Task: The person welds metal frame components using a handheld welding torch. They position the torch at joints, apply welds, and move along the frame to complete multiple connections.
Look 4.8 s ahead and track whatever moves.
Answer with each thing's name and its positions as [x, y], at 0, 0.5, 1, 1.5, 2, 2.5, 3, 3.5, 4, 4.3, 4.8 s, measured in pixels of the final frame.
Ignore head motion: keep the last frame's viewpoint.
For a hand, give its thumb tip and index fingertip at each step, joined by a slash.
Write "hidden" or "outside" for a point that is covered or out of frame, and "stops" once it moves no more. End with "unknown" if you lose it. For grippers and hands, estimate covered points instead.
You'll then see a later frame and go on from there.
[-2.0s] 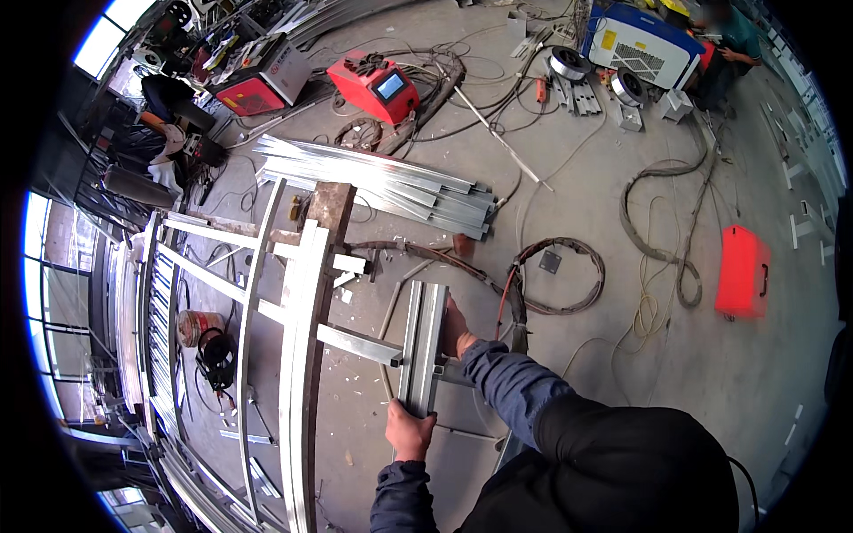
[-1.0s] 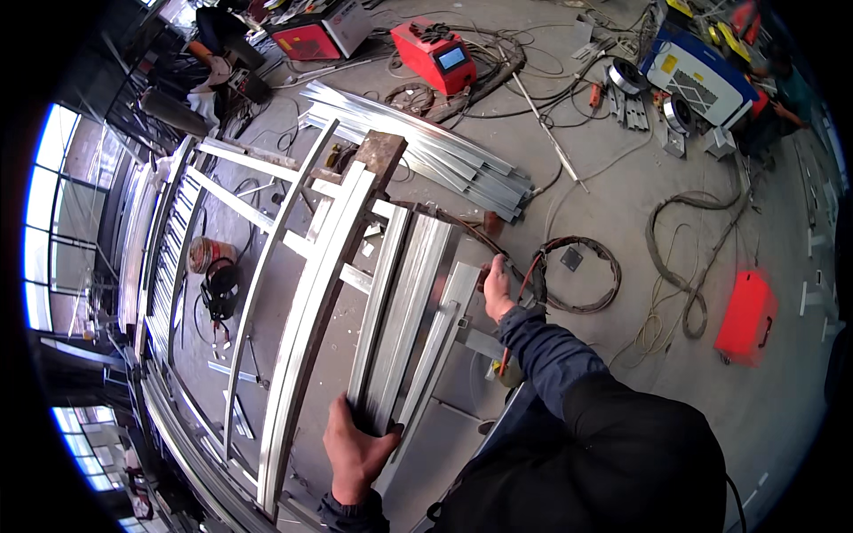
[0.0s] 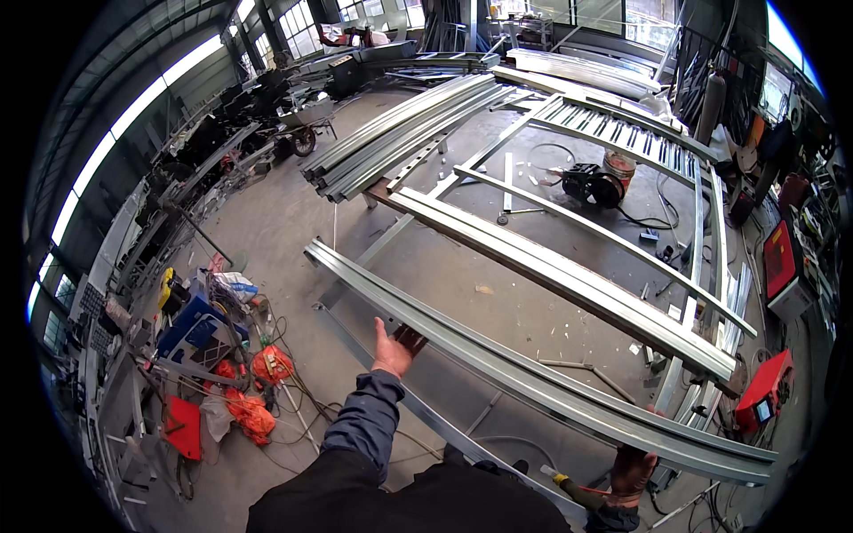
long galvanized metal channel rail: [493, 362] [472, 364] [483, 429] [515, 435] [519, 434] [330, 293] stops
welding torch with yellow-taped handle: [560, 480] [560, 480] [560, 480] [560, 480] [560, 480] [562, 479] [551, 474] [456, 455] [298, 378] [301, 330] [317, 289]
left hand: [377, 317]/[411, 317] [422, 328]/[434, 325] [404, 366]/[414, 365] [414, 348]/[418, 357] [427, 346]/[426, 358] [398, 414]/[384, 402] [399, 441]/[397, 439] [384, 450]/[394, 450] [314, 415]/[337, 406] [313, 371]/[333, 364] [323, 325]/[343, 312]
right hand: [655, 456]/[661, 412] [638, 468]/[637, 446] [624, 488]/[614, 481] [596, 458]/[586, 462] [565, 461]/[569, 469] [565, 490]/[565, 491] [571, 504]/[573, 491] [471, 520]/[484, 494] [325, 433]/[337, 411] [309, 331]/[311, 309] [286, 268]/[292, 268]

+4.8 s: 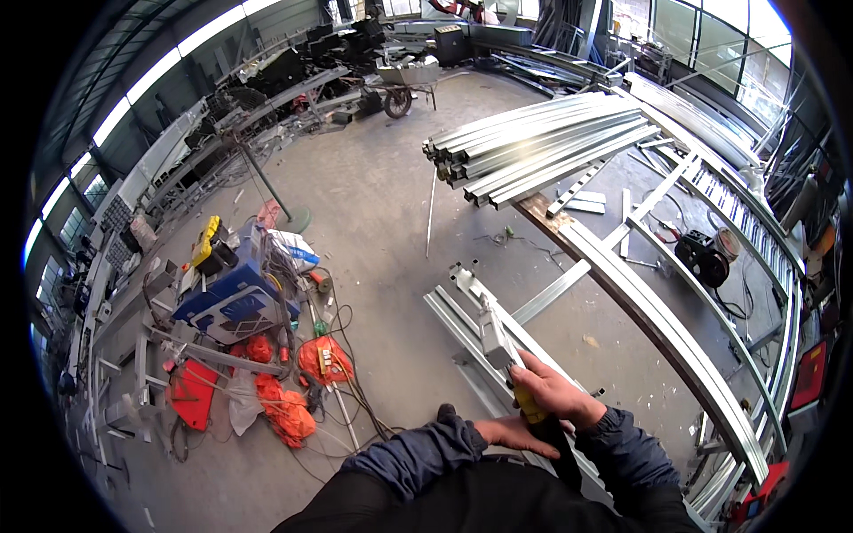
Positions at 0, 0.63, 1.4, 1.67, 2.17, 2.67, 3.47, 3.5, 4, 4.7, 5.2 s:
welding torch with yellow-taped handle: [517, 380] [435, 329] [432, 330] [432, 331] [432, 329] [433, 333] [433, 333] [434, 333] [438, 336] [493, 311] [486, 315]
left hand: [554, 456]/[572, 432] [470, 377]/[483, 362] [475, 380]/[487, 363] [475, 380]/[487, 362] [475, 380]/[487, 360] [476, 381]/[488, 360] [476, 375]/[488, 357] [476, 375]/[488, 357] [479, 378]/[491, 359] [485, 373]/[502, 355] [485, 376]/[495, 364]
right hand: [514, 371]/[504, 357] [440, 337]/[451, 324] [434, 341]/[446, 334] [434, 343]/[447, 336] [433, 342]/[445, 337] [437, 348]/[449, 339] [437, 348]/[449, 339] [437, 348]/[449, 340] [445, 346]/[454, 336] [495, 303]/[491, 325] [490, 308]/[484, 325]

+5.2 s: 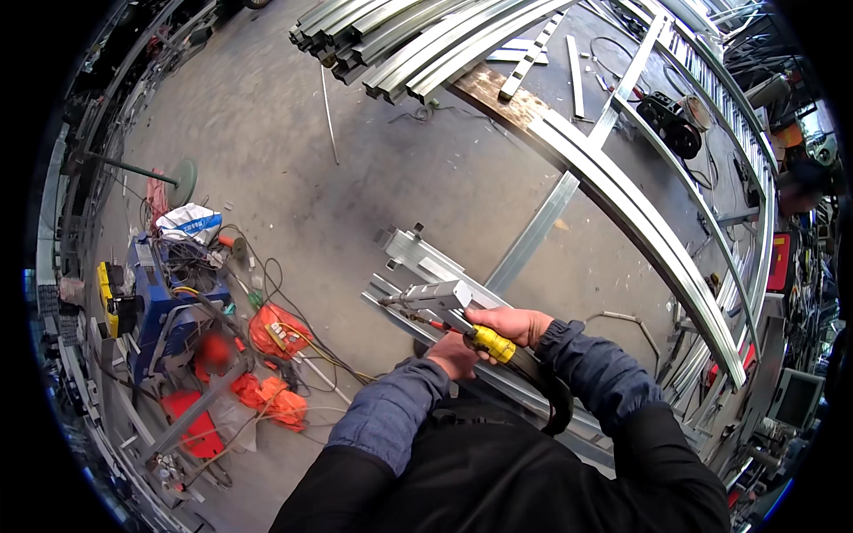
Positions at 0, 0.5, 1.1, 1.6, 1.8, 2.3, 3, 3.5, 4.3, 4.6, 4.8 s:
welding torch with yellow-taped handle: [460, 314] [460, 315] [461, 317] [462, 318] [465, 319] [468, 325] [546, 442] [556, 466] [568, 466] stops
left hand: [474, 374]/[481, 353] [473, 376]/[482, 349] [472, 377]/[479, 354] [472, 376]/[479, 351] [473, 376]/[477, 348] [471, 378]/[474, 349] [473, 381]/[493, 351] [504, 396]/[522, 358] [507, 390]/[525, 358] stops
right hand: [465, 309]/[462, 338] [466, 309]/[467, 343] [468, 313]/[469, 342] [471, 317]/[472, 346] [473, 317]/[475, 348] [475, 322]/[474, 352] [551, 458]/[544, 436] [563, 482]/[564, 458] [574, 484]/[575, 463] stops

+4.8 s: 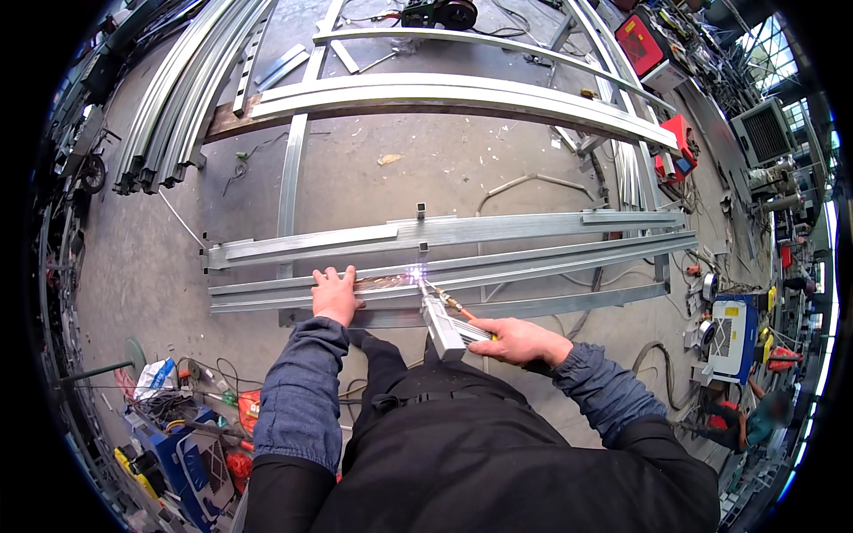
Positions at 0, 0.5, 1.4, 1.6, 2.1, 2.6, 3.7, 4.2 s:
welding torch with yellow-taped handle: [450, 333] [452, 333] [455, 333] [457, 332] [458, 332] [460, 333] [519, 310] [504, 249]
right hand: [471, 349]/[469, 326] [473, 349]/[471, 325] [476, 349]/[473, 325] [478, 348]/[474, 324] [480, 348]/[475, 325] [482, 348]/[476, 324] [530, 319]/[511, 315] [513, 246]/[504, 261]

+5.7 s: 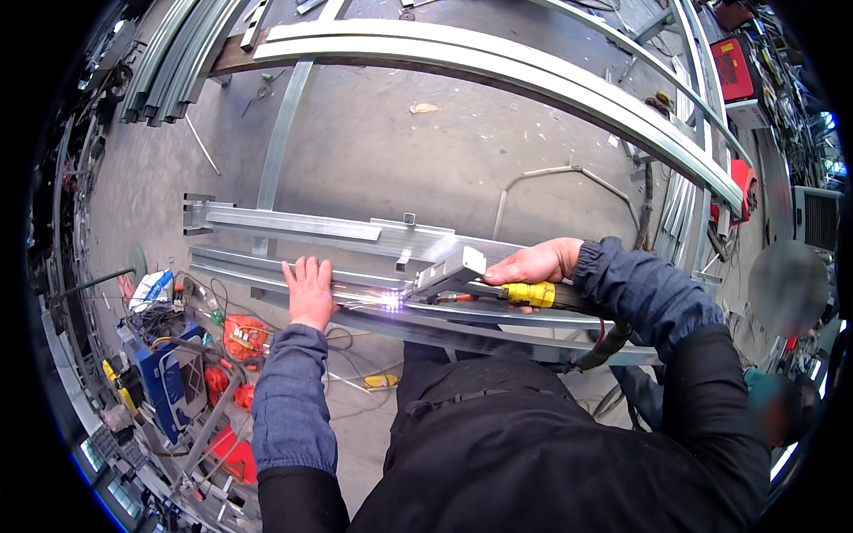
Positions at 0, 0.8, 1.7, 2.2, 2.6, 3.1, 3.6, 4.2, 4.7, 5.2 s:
welding torch with yellow-taped handle: [473, 274] [476, 277] [550, 328] [717, 367] [620, 449] [592, 396] [600, 374] stops
left hand: [335, 299]/[326, 263] [334, 303]/[326, 262] [335, 298]/[324, 257] [525, 467]/[558, 393] [445, 483]/[470, 438] [534, 423]/[529, 398] [561, 406]/[554, 383] [562, 402]/[553, 379] [559, 401]/[551, 378] [555, 402]/[548, 378]
right hand: [481, 276]/[476, 293] [486, 277]/[481, 298] [555, 344]/[529, 329] [681, 531]/[734, 435] [604, 529]/[661, 486] [591, 402]/[583, 384] [601, 374]/[585, 358] [600, 370]/[586, 350] [601, 373]/[587, 353] [599, 374]/[582, 357]

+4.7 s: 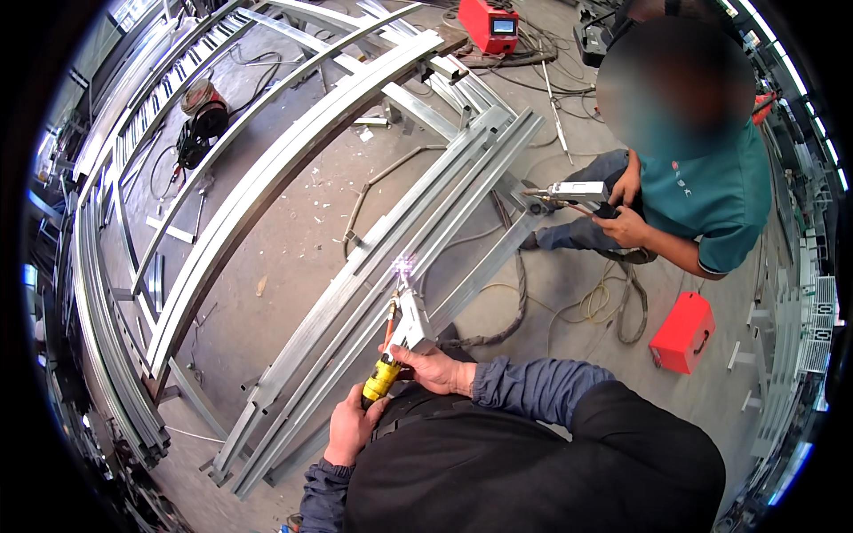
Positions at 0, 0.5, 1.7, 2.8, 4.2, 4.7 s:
welding torch with yellow-taped handle: [405, 340] [403, 341] [393, 355] [334, 296] stops
left hand: [387, 400]/[370, 390] [386, 403]/[370, 391] [380, 419]/[368, 414] [306, 371]/[312, 339] stops
right hand: [394, 348]/[383, 342] [391, 352]/[381, 350] [391, 377]/[371, 343] [318, 300]/[330, 312] [320, 297]/[326, 316] [318, 299]/[324, 319]

